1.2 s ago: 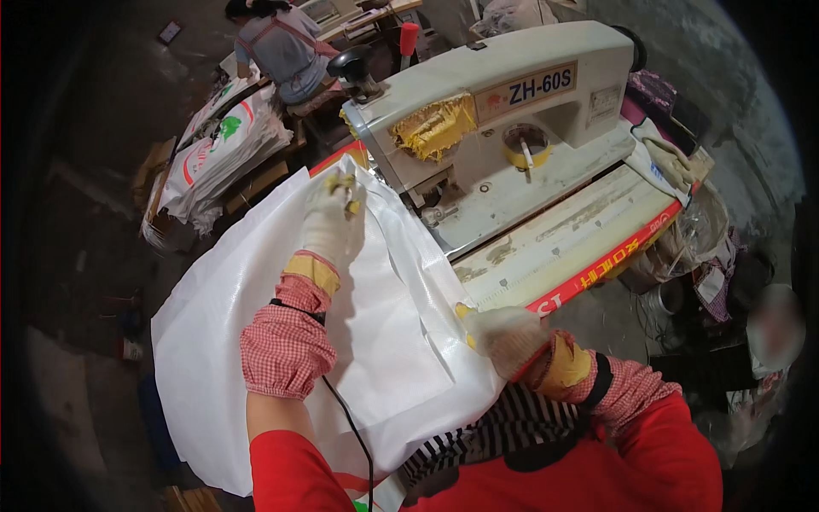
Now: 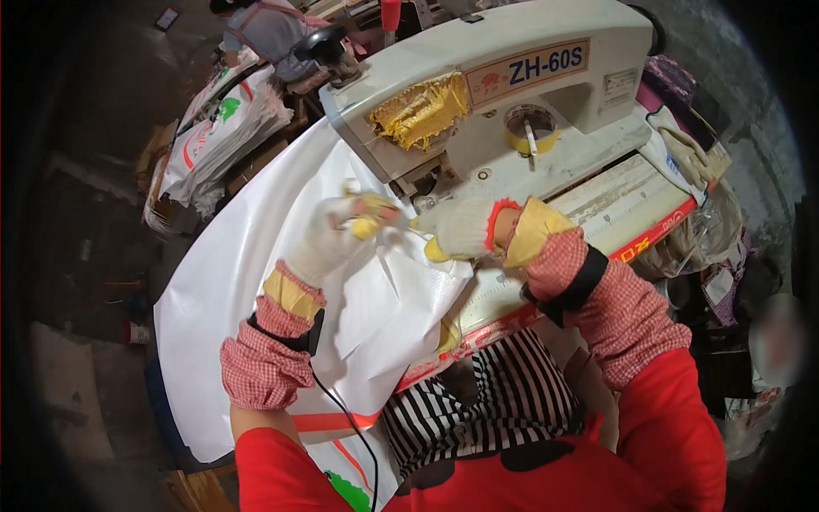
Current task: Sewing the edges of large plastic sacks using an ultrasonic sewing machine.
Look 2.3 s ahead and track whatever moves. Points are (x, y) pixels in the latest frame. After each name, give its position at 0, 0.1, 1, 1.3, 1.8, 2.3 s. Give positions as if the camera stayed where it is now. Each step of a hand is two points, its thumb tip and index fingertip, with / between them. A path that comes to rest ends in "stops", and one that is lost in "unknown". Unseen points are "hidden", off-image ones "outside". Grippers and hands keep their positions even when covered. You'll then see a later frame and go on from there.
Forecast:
large white plastic sack: (314, 297) (310, 307) (335, 356) (335, 322) (313, 369) (334, 340)
left hand: (387, 225)/(390, 217) (412, 269)/(405, 255) (464, 505)/(444, 501) (453, 464)/(449, 451) (375, 367)/(355, 336) (488, 457)/(485, 452)
right hand: (427, 246)/(417, 225) (428, 259)/(419, 241) (385, 267)/(388, 254) (392, 271)/(396, 259) stops

